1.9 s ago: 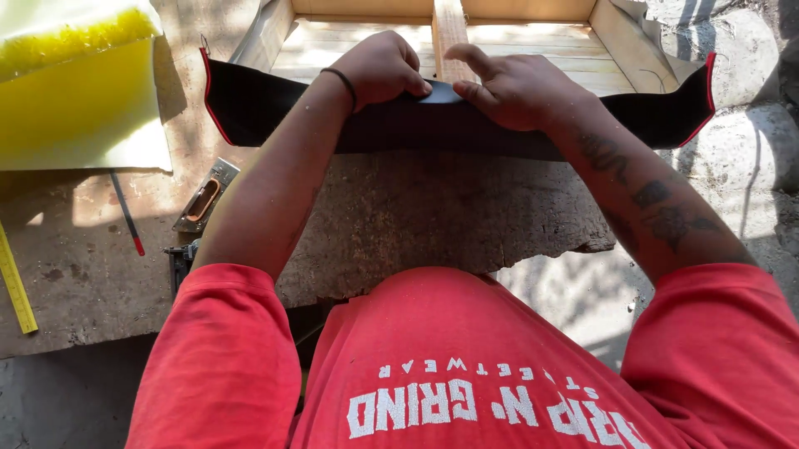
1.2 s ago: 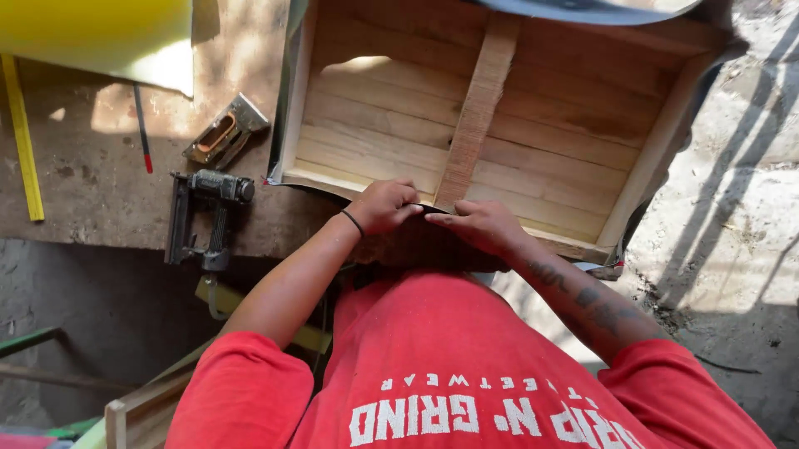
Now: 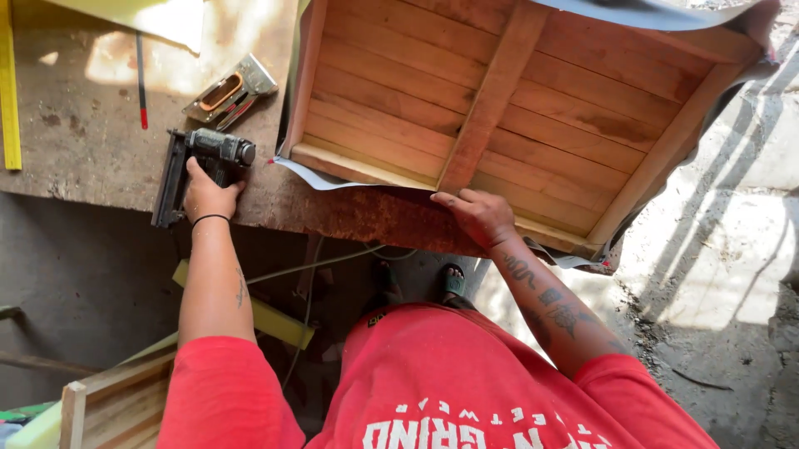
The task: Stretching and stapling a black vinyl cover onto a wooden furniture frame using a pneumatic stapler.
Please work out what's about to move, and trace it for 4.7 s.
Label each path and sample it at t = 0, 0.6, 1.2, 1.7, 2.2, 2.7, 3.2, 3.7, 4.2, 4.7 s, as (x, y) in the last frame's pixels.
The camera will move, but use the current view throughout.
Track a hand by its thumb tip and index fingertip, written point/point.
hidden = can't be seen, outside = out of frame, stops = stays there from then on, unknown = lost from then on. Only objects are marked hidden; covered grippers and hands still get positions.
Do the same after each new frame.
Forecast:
black pneumatic stapler with air hose: (202, 168) (371, 251) (395, 233) (400, 241) (422, 248) (436, 249) (450, 255) (416, 268) (237, 225) (214, 175)
left hand: (240, 184)/(192, 160) (368, 279)/(369, 293) (392, 265)/(395, 281) (400, 272)/(394, 285) (423, 278)/(416, 290) (442, 280)/(433, 287) (456, 288)/(449, 299) (431, 296)/(423, 309) (262, 244)/(246, 234) (252, 151)/(240, 138)
right hand: (455, 205)/(438, 198) (452, 207)/(435, 199) (451, 207)/(434, 197) (463, 192)/(454, 168) (470, 188)/(465, 155) (498, 183)/(506, 141) (517, 153)/(524, 132) (513, 151)/(521, 132) (495, 147)/(496, 141) (546, 146)/(548, 143)

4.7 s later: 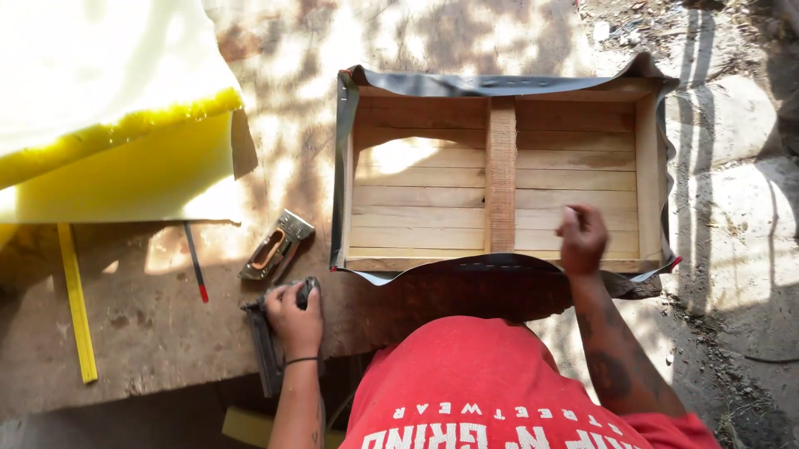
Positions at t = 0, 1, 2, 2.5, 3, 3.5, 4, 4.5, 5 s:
wooden seat frame with black vinyl cover: (502, 177) (495, 141) (571, 161) (567, 159) (556, 150) (551, 144) (546, 150) stops
black pneumatic stapler with air hose: (281, 322) (292, 305) stops
left hand: (313, 290)/(300, 283) (438, 258)/(389, 238) (489, 283)/(475, 300) (490, 278)/(487, 267) (480, 242)/(514, 215) (499, 230)/(505, 224) (494, 224)/(501, 221) (505, 219)/(508, 219) (512, 221)/(510, 224)
right hand: (568, 209)/(567, 206) (560, 160)/(559, 125) (543, 318)/(541, 290) (503, 312)/(517, 276) (476, 284)/(517, 260) (457, 259)/(516, 247) (492, 265)/(497, 280) (516, 264)/(507, 281) (512, 261)/(513, 281)

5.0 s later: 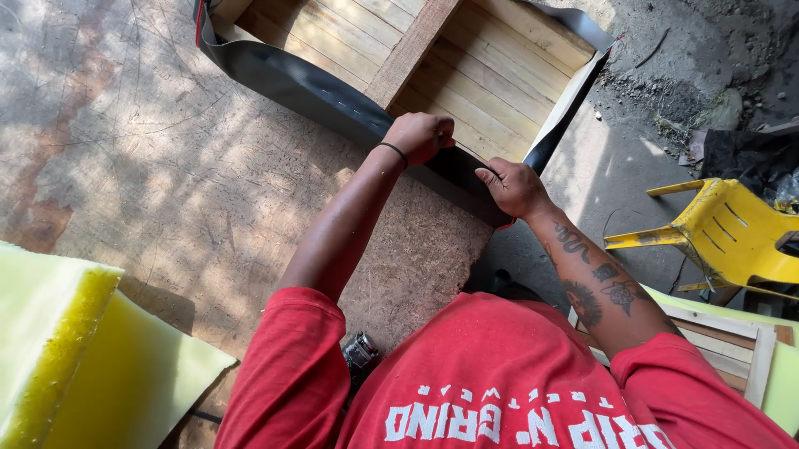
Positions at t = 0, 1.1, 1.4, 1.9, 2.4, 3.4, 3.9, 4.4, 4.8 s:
wooden seat frame with black vinyl cover: (409, 60) (425, 68) (438, 65) (453, 70) (449, 73) (458, 73) (461, 72) (461, 60) (399, 86)
black pneumatic stapler with air hose: (360, 355) (360, 355) (353, 380) (348, 380) (456, 206) (489, 210) (514, 219) (372, 276) (370, 281)
left hand: (448, 137)/(448, 141) (390, 238)/(374, 231) (374, 353)/(324, 382) (358, 365)/(366, 379) (475, 216)/(454, 235) (511, 224)/(490, 242) (533, 234)/(517, 251) (388, 293)/(370, 293) (394, 296)/(356, 284)
right hand: (478, 167)/(492, 180) (474, 175)/(486, 183) (475, 175)/(485, 181) (476, 176)/(483, 182) (479, 175)/(485, 180) (489, 167)/(491, 161) (496, 164)/(498, 159) (521, 173)/(534, 171) (508, 203)/(519, 213)

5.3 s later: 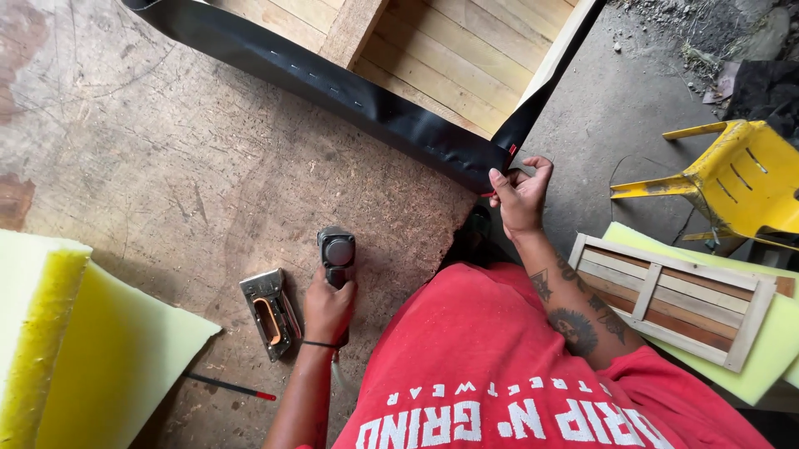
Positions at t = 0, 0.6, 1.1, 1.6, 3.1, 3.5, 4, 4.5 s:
wooden seat frame with black vinyl cover: (368, 25) (374, 16) (375, 21) (385, 31) (415, 6) (397, 16) outside outside
black pneumatic stapler with air hose: (336, 256) (428, 240) (520, 168) (513, 180) (422, 260) (364, 293) (368, 179) (383, 98)
left hand: (350, 282)/(339, 275) (421, 274)/(422, 286) (505, 205)/(508, 216) (515, 212)/(483, 226) (427, 291)/(427, 281) (378, 312)/(377, 315) (380, 200)/(362, 224) (393, 132)/(367, 157)
right hand: (494, 170)/(524, 162) (484, 167)/(490, 155) (476, 180)/(466, 166) (486, 167)/(483, 146) (507, 128)/(523, 86) (372, 118)/(391, 111) (383, 100)/(389, 126) (385, 99)/(399, 115)

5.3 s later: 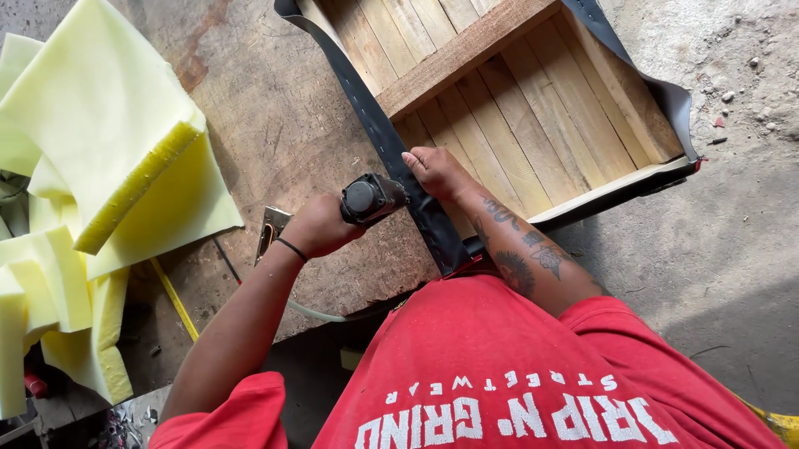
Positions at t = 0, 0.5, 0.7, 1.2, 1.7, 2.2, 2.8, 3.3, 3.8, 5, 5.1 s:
wooden seat frame with black vinyl cover: (472, 69) (465, 61) (457, 62) (410, 74) (451, 124) (391, 179) (383, 133) (394, 136) (396, 145) (387, 138) (377, 118)
black pneumatic stapler with air hose: (371, 201) (332, 249) (324, 275) (340, 278) (314, 292) stops
left hand: (373, 222)/(349, 228) (326, 285)/(327, 256) (331, 302)/(327, 267) (351, 290)/(351, 273) (309, 251)/(281, 225) (260, 171)/(257, 173) (231, 6)/(223, 36) outside/(254, 19) (273, 4)/(260, 26) (224, 39)/(194, 26) (253, 100)/(207, 92)
right hand: (406, 155)/(416, 172) (406, 152)/(417, 170) (411, 146)/(422, 164) (383, 179)/(386, 125) (479, 250)/(468, 207) (464, 243)/(466, 206) (320, 31)/(347, 48) (333, 22)/(356, 52) (297, 23)/(322, 45) (304, 36)/(329, 59) (305, 10)/(326, 40)

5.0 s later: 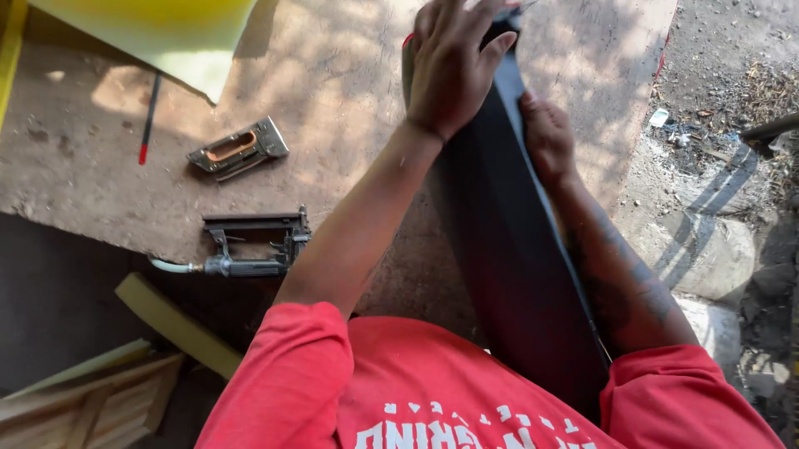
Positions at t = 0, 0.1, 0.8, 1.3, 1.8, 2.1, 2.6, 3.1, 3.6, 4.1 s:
wooden seat frame with black vinyl cover: (518, 231) (542, 221) (561, 224) (560, 219) (549, 224) (541, 234) (508, 225) (484, 254) (478, 277) (481, 277)
black pneumatic stapler with air hose: (262, 246) (262, 246) (262, 246) (262, 246) (262, 246) (262, 246) (267, 255) (277, 252) (225, 235) (271, 192)
left hand: (509, 35)/(510, 1) (492, 113)/(468, 61) (584, 55)/(549, 63) (537, 188)/(549, 138) (534, 135)/(528, 79) (542, 56)/(525, 55) (277, 283)/(259, 258) (278, 280)/(283, 235) (235, 255)/(225, 261) (274, 220)/(252, 223)
right hand: (528, 91)/(524, 126) (554, 83)/(540, 115) (557, 81)/(545, 105) (560, 87)/(542, 108) (549, 103)/(531, 115) (535, 99)/(526, 118) (504, 101)/(495, 123) (427, 149)/(424, 176) (333, 192)/(340, 210) (334, 191)/(340, 209)

